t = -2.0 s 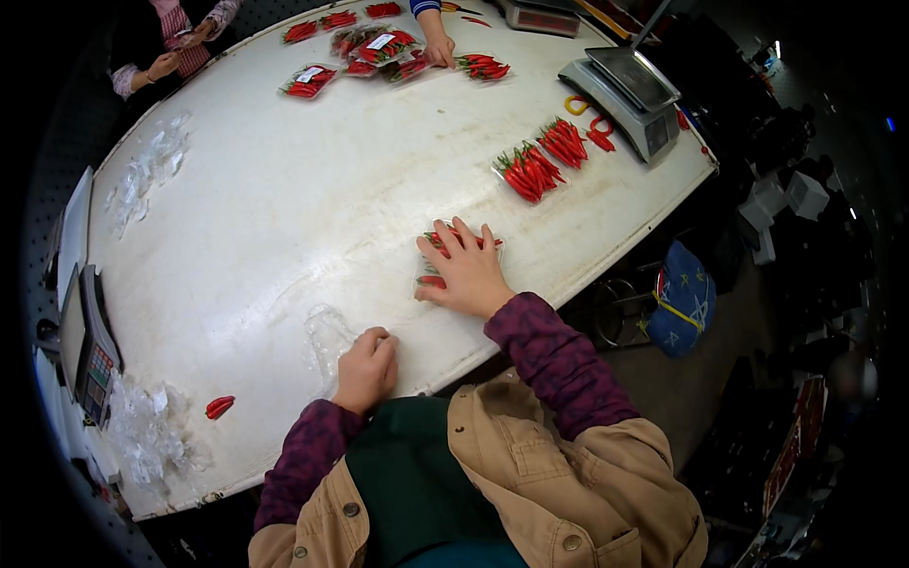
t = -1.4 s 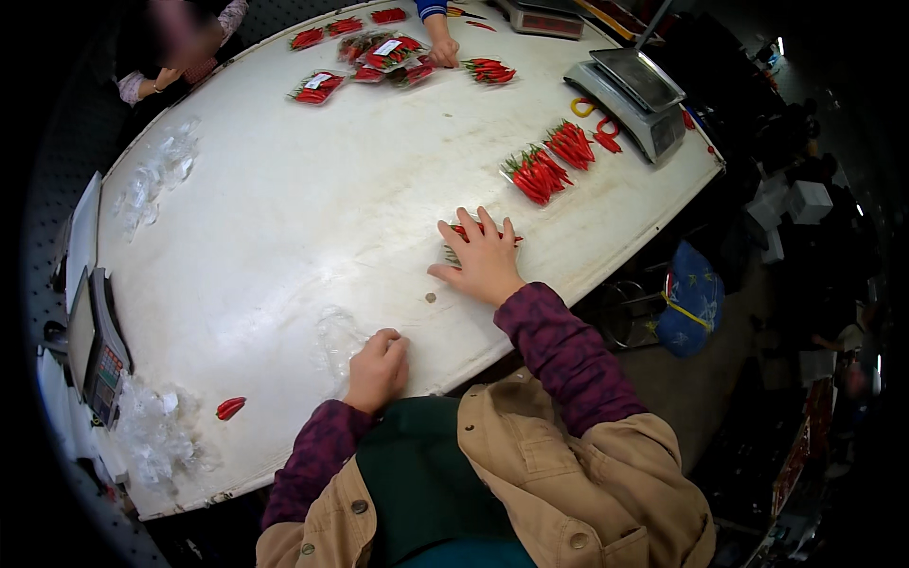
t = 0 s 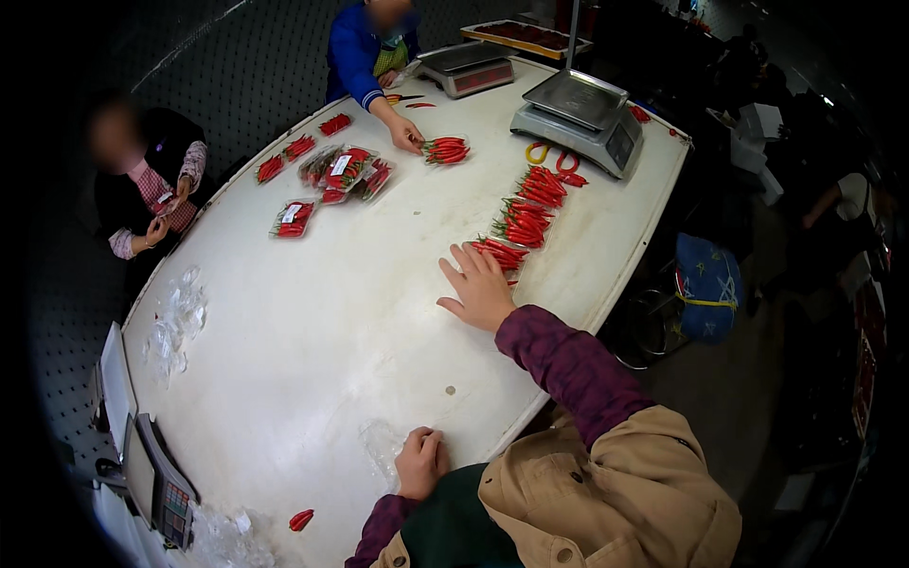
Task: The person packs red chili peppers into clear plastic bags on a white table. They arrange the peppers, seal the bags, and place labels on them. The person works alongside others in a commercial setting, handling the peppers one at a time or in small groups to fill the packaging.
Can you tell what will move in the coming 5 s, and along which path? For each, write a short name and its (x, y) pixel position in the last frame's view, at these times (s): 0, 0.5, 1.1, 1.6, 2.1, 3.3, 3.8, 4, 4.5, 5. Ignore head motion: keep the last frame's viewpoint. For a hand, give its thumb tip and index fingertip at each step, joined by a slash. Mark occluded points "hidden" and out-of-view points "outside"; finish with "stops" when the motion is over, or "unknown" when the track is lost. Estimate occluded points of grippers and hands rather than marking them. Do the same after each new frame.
crumpled clear plastic wrap: (381, 446) (372, 447) (208, 533) hidden hidden hidden hidden hidden hidden hidden
clear tray of red chili peppers: (293, 217) (293, 217) (293, 217) (293, 217) (295, 221) (426, 443) (424, 447) stops
clear plastic wrap with white label: (291, 214) (291, 214) (291, 214) (291, 214) (292, 219) (425, 441) (420, 445) (416, 444) (417, 445) (411, 449)
left hand: (437, 443)/(439, 435) (415, 436)/(411, 424) (229, 497)/(211, 490) (315, 281)/(303, 267) (296, 244)/(288, 234) (388, 441)/(382, 430) (370, 434)/(373, 432) (345, 420)/(340, 415) (332, 403)/(332, 409) (348, 437)/(352, 441)
right hand: (442, 299)/(445, 256) (410, 334)/(408, 328) (427, 355)/(428, 355) (427, 357)/(427, 354) (428, 362)/(428, 357) (440, 424)/(431, 407) (437, 432)/(431, 417) stops

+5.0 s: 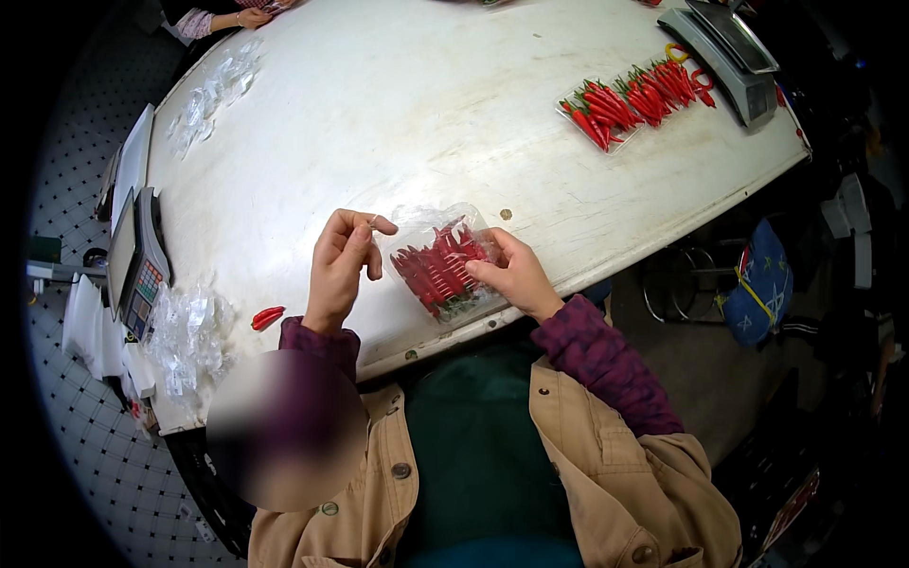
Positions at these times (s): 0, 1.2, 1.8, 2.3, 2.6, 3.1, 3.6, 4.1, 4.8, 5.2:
clear tray of red chili peppers: (446, 267) (468, 211) (423, 248) (416, 201) (403, 197) (389, 204) (394, 227) (392, 227) (372, 222) (421, 278)
clear plastic wrap with white label: (440, 260) (454, 214) (422, 256) (422, 216) (415, 215) (405, 216) (419, 225) (412, 228) (394, 210) (437, 253)
left hand: (365, 223)/(369, 229) (409, 293)/(407, 288) (444, 263)/(449, 202) (402, 234)/(391, 184) (382, 233)/(367, 183) (374, 243)/(355, 195) (386, 264)/(373, 217) (383, 263)/(368, 217) (356, 258)/(332, 214) (408, 303)/(396, 259)
right hand: (467, 265)/(467, 248) (492, 208)/(496, 173) (464, 240)/(436, 219) (434, 245)/(446, 239) (478, 228)/(472, 232) (462, 214)/(463, 207) (499, 169)/(506, 162) (449, 208)/(463, 195) (449, 222)/(458, 231) (458, 166)/(452, 180)

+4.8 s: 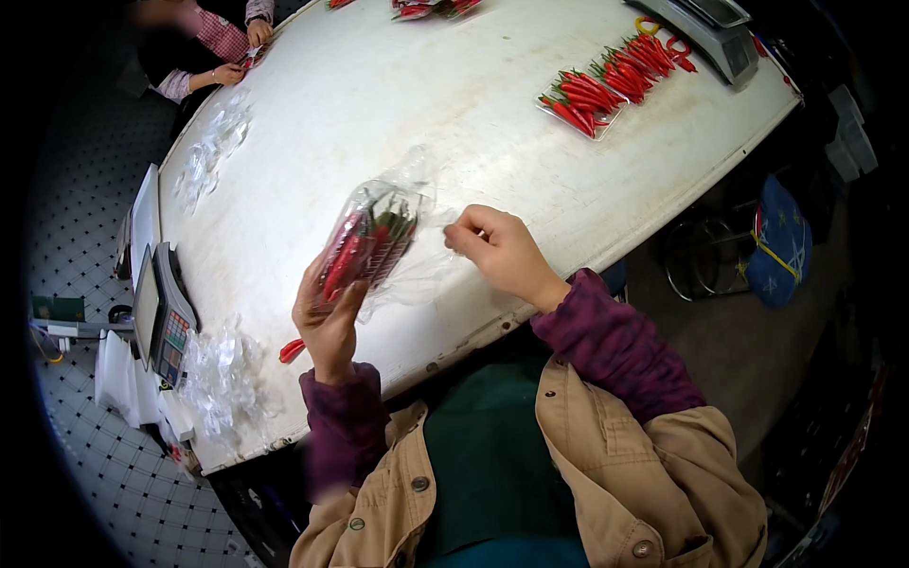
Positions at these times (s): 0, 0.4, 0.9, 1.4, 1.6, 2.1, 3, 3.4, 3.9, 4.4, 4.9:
clear tray of red chili peppers: (369, 244) (416, 288) (465, 323) (460, 323) (461, 319) (464, 284) (463, 284) (452, 282) (446, 258) (442, 257) (449, 251)
clear plastic wrap with white label: (386, 230) (432, 264) (452, 299) (449, 298) (441, 302) (433, 286) (442, 298) (421, 300) (402, 316) (386, 312) (380, 309)
left hand: (361, 281)/(333, 243) (413, 316)/(392, 275) (443, 350)/(460, 341) (448, 354)/(459, 342) (450, 349)/(464, 339) (440, 333)/(457, 309) (412, 279)/(422, 275) (386, 281)/(390, 272) (375, 344)/(379, 336) (462, 327)/(458, 311) (421, 361)/(423, 354)
right hand: (445, 233)/(457, 241) (446, 178)/(444, 193) (460, 210)/(451, 197) (468, 195)/(460, 184) (439, 207)/(429, 196) (439, 267)/(428, 264) (474, 231)/(469, 234) (480, 227)/(479, 232) (491, 219)/(491, 226) (491, 216)/(489, 224) (495, 209)/(494, 214)

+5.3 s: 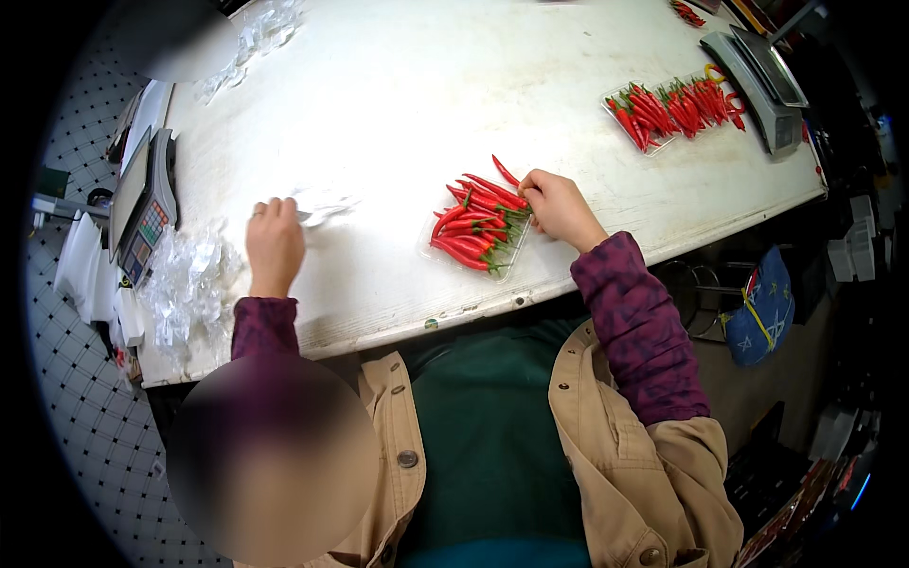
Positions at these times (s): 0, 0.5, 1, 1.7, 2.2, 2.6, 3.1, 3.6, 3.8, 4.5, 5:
clear tray of red chili peppers: (479, 226) (476, 231) (464, 223) (472, 229) (476, 215) (479, 209) (492, 217) (496, 214) (492, 215) (495, 217) (502, 212)
clear plastic wrap with white label: (320, 212) (261, 186) stops
single red chili pepper: (506, 172) (513, 169) (525, 152) (495, 193) (501, 182) (498, 172) (486, 168) (486, 168) (486, 168) (486, 168) hidden
left hand: (288, 221)/(290, 215) (434, 241)/(428, 223) (460, 271)/(455, 208) (473, 271)/(460, 208) (486, 251)/(477, 197) (476, 252)/(454, 193) (494, 249)/(450, 185) (496, 240)/(471, 177) (478, 227)/(452, 176) (486, 233)/(504, 210) (470, 230)/(483, 200)
right hand: (524, 187)/(523, 192) (532, 189)/(533, 180) (528, 188)/(518, 161) (481, 238)/(487, 225) (459, 234)/(494, 191) (467, 223)/(501, 181) (557, 194)/(560, 176) (533, 209)/(536, 186) (540, 207)/(543, 182) (536, 225)/(542, 215) (538, 219)/(544, 222)

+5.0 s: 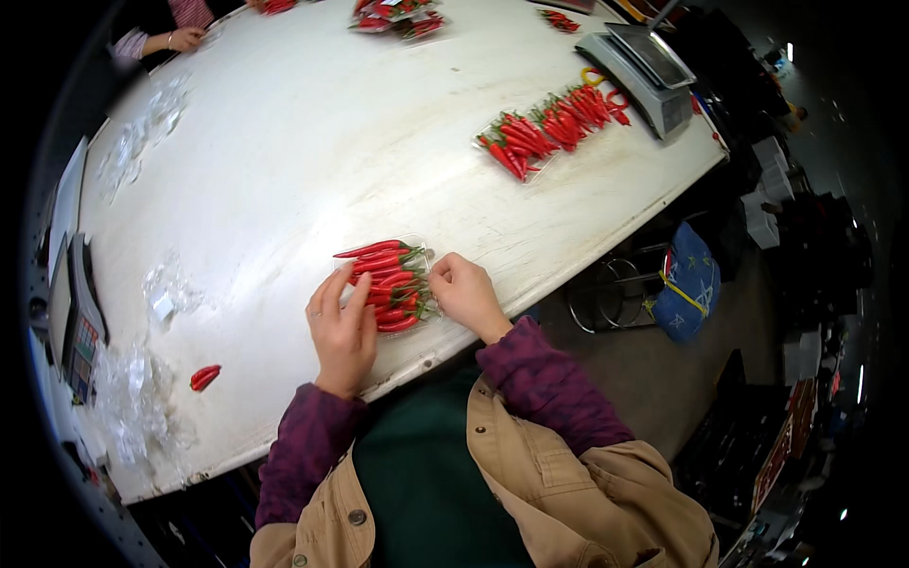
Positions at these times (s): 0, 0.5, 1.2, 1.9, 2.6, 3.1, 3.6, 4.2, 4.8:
clear tray of red chili peppers: (389, 285) (469, 216) (405, 141) (529, 69) stops
plastic-wrapped tray of red chili peppers: hidden hidden hidden hidden (402, 17) (349, 96) (390, 245) (389, 255) (342, 273)
left hand: (365, 307)/(368, 277) (358, 307)/(359, 284) (375, 289)/(373, 265) (386, 275)/(380, 247) (388, 278)/(384, 250) (361, 257)/(336, 226) (358, 267)/(351, 249) (370, 285)/(353, 265) (338, 292)/(313, 262)
right hand: (430, 276)/(437, 276) (504, 230)/(505, 237) (432, 158)/(432, 165) (469, 65)/(460, 73) (404, 33)/(406, 30) (393, 54)/(397, 63) (426, 246)/(427, 216) (418, 243)/(429, 236) (363, 275)/(359, 257)

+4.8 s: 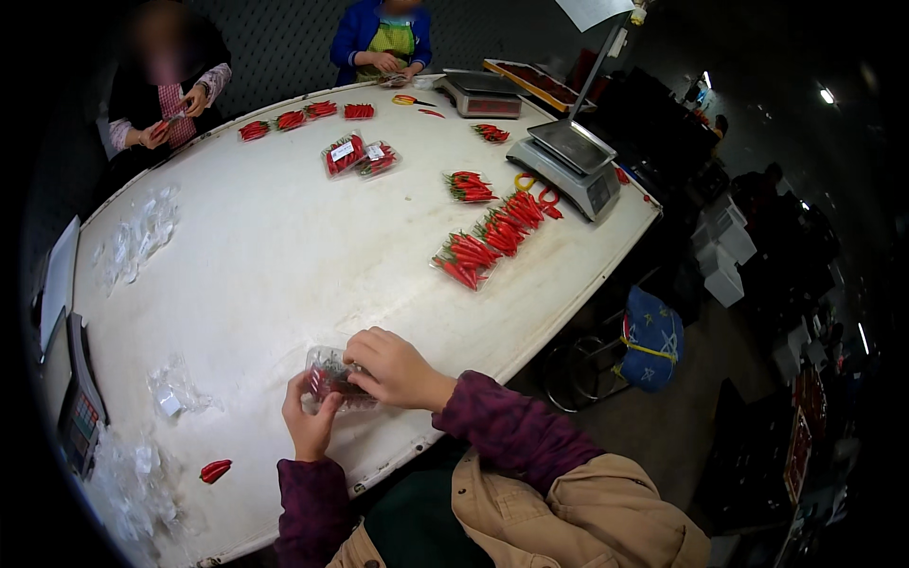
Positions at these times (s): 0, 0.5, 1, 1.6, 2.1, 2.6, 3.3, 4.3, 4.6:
plastic-wrapped tray of red chili peppers: (338, 378) (338, 398) (315, 366) (343, 373) stops
left hand: (335, 395)/(311, 371) (357, 402)/(337, 370) (315, 387)/(307, 364) (342, 392)/(333, 371) (341, 396)/(336, 372) (341, 398)/(337, 372) stops
right hand: (356, 376)/(352, 362) (358, 391)/(352, 383) (361, 386)/(362, 374) (366, 381)/(368, 376) (367, 388)/(368, 381) (364, 388)/(365, 382) (364, 389)/(364, 382) (370, 389)/(368, 382) (371, 390)/(369, 384)

